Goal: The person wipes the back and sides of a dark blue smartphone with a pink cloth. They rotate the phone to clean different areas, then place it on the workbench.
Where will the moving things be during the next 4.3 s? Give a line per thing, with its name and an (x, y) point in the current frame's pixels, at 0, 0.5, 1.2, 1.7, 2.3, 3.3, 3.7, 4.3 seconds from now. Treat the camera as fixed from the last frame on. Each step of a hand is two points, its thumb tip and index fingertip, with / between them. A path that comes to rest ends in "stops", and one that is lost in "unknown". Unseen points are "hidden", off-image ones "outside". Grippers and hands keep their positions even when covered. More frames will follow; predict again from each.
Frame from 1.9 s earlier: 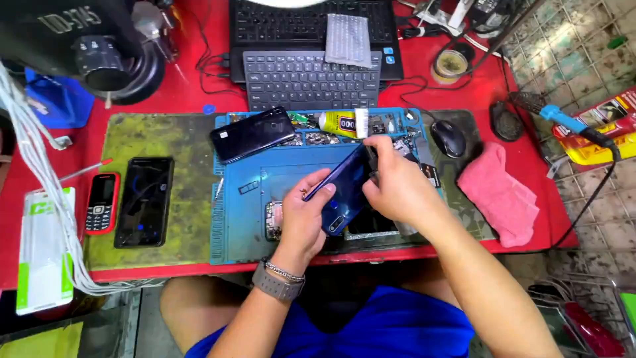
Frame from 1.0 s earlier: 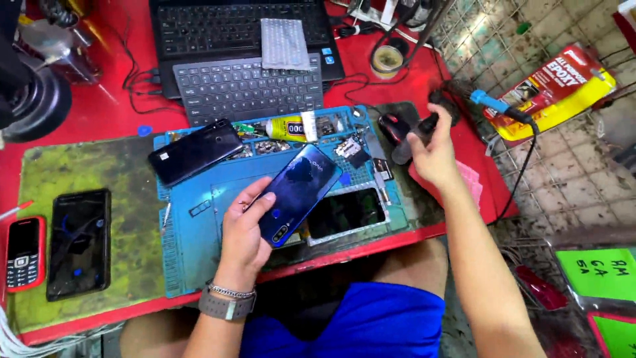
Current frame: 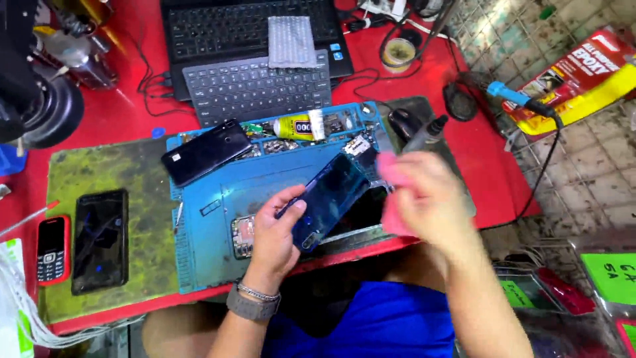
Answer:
dark blue smartphone back cover: (325, 201) (324, 208) (319, 209) (320, 199) (315, 211) (330, 221) (322, 222) (313, 217)
pink cloth: (396, 199) (348, 205) (351, 200) (370, 187) (346, 194) (377, 210) (354, 200) (323, 214)
left hand: (305, 204)/(299, 187) (316, 207)/(309, 182) (313, 210)/(302, 178) (310, 212)/(301, 177) (306, 215)/(295, 180) (301, 238)/(303, 228) (307, 215)/(313, 204) (303, 214)/(319, 192)
right hand: (412, 187)/(396, 173) (346, 185)/(335, 181) (336, 164)/(335, 162) (306, 202)/(303, 198) (333, 165)/(329, 161) (356, 194)/(354, 176) (337, 192)/(345, 179) (311, 203)/(310, 199)

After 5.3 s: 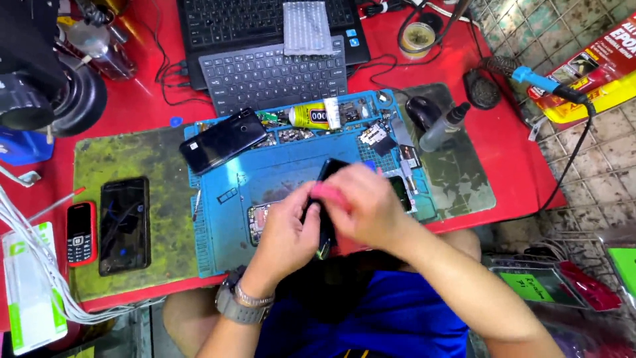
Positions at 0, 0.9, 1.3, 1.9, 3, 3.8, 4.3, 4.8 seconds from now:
dark blue smartphone back cover: (324, 207) (313, 204) (308, 204) (274, 223) (305, 245) (307, 242) stops
pink cloth: (334, 203) (355, 235) (351, 242) (475, 174) stops
clear spray bottle with black nozzle: (443, 128) (443, 128) (443, 128) (443, 128) (347, 221) (349, 212) (349, 214) (416, 159)
left hand: (313, 208)/(330, 191) (321, 198)/(308, 185) (322, 195)/(309, 182) (237, 206)/(268, 189) (269, 198)/(329, 211) (280, 189)/(333, 208) stops
right hand: (316, 192)/(320, 191) (333, 208)/(335, 202) (335, 213)/(339, 208) (482, 127)/(512, 110) (350, 227)/(324, 198) (357, 212)/(331, 189) (358, 217)/(330, 198) (408, 165)/(412, 128)

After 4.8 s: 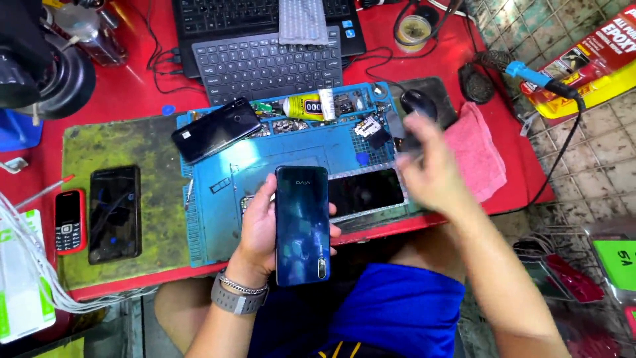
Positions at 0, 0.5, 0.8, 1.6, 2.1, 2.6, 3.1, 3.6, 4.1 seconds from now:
dark blue smartphone back cover: (302, 226) (298, 224) (294, 221) (274, 223) (313, 223) (421, 251) (379, 279) (281, 264) (274, 248)
pink cloth: (477, 154) (477, 154) (477, 154) (488, 156) (373, 230) (466, 240) (418, 258) (313, 259) (300, 246)
clear spray bottle with black nozzle: (410, 147) (437, 127) stops
left hand: (276, 173)/(327, 193) (269, 173)/(323, 189) (265, 172)/(319, 185) (238, 174)/(298, 191) (283, 174)/(340, 193) (429, 229)/(426, 239) (386, 264)/(390, 267) (287, 258)/(282, 245) (283, 243)/(280, 234)
right hand: (403, 156)/(408, 118) (427, 130)/(456, 97) (453, 132)/(470, 102) (512, 135)/(518, 129) (354, 235)/(352, 229) (454, 234)/(451, 227) (407, 262)/(411, 252) (310, 260)/(308, 257) (303, 245)/(296, 242)

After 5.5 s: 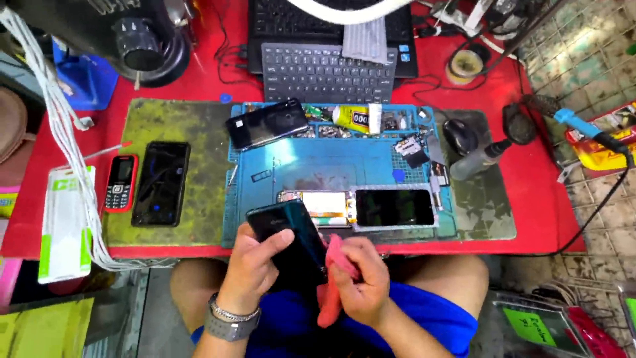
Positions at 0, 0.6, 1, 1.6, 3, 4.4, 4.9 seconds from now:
dark blue smartphone back cover: (290, 244) (307, 246) (293, 245) (320, 263) (329, 233) (329, 224) (327, 223)
pink cloth: (333, 278) (348, 270) (337, 268) (352, 266) (338, 276) (320, 261) (320, 260)
left hand: (291, 231)/(293, 223) (331, 253)/(334, 239) (314, 250)/(312, 238) (345, 270)/(339, 282) (316, 281)/(330, 256) (301, 260)/(324, 235) (296, 261)/(323, 240)
right hand: (336, 265)/(336, 253) (342, 237)/(344, 243) (334, 250)/(341, 262) (355, 241)/(361, 257) (340, 260)/(338, 251) (327, 251)/(317, 260) (325, 253)/(316, 248)

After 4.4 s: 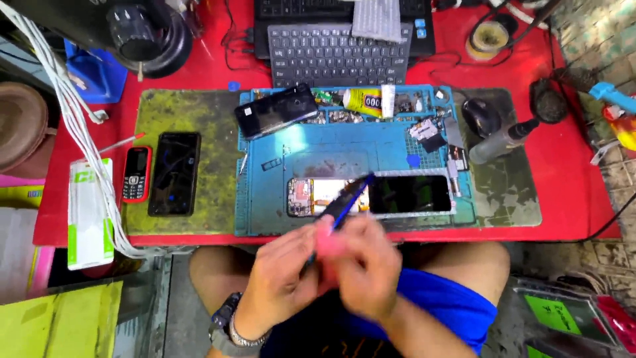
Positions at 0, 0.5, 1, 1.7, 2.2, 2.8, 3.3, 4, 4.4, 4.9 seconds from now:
dark blue smartphone back cover: (338, 214) (336, 212) (341, 213) (327, 193) (327, 194) (324, 208) (357, 237) (387, 237) (399, 216) (396, 196)
pink cloth: (329, 251) (329, 250) (326, 261) (329, 243) (315, 270) (356, 224) (389, 279) (432, 288) (419, 269) (408, 263)
left hand: (310, 250)/(332, 225) (305, 251)/(332, 229) (318, 254)/(334, 233) (298, 243)/(329, 216) (314, 244)/(324, 217) (312, 249)/(325, 229) (324, 265)/(320, 263) (287, 266)/(290, 259) (321, 275)/(310, 286) (332, 258)/(331, 262)
right hand: (337, 241)/(327, 250) (334, 243)/(325, 238) (327, 256)/(320, 258) (334, 243)/(327, 231) (316, 262)/(310, 251) (371, 188)/(367, 182) (410, 232)/(403, 211) (427, 263)/(444, 239) (449, 233)/(452, 214) (451, 214)/(444, 200)

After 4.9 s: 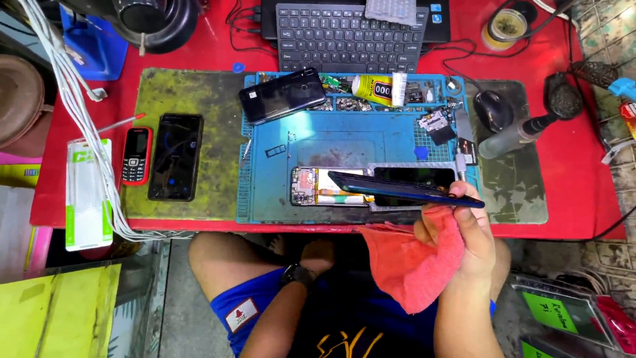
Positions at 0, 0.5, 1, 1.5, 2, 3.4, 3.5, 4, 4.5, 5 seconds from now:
dark blue smartphone back cover: (405, 190) (413, 172) (351, 214) (371, 216) (379, 210) (386, 203) (381, 203) (383, 199) (387, 198) (382, 192)
pink cloth: (415, 259) (417, 255) (396, 290) (396, 267) (390, 242) (388, 249) (393, 232) (394, 248) (386, 257) (379, 250)
left hand: (332, 250)/(331, 254) (331, 268)/(326, 274) (331, 224)/(341, 206) (353, 232)/(357, 211) (361, 241)/(372, 211) (366, 236)/(374, 205) (364, 237)/(375, 206) (363, 238)/(371, 205) (365, 245)/(371, 202) (361, 237)/(367, 197)
right hand: (462, 210)/(455, 196) (471, 195)/(451, 193) (411, 215)/(409, 230) (400, 245)/(399, 234) (374, 226)/(377, 215) (363, 232)/(366, 223) (375, 215)/(375, 208) (369, 224)/(374, 226) (355, 242)/(359, 234) (348, 235)/(350, 228)

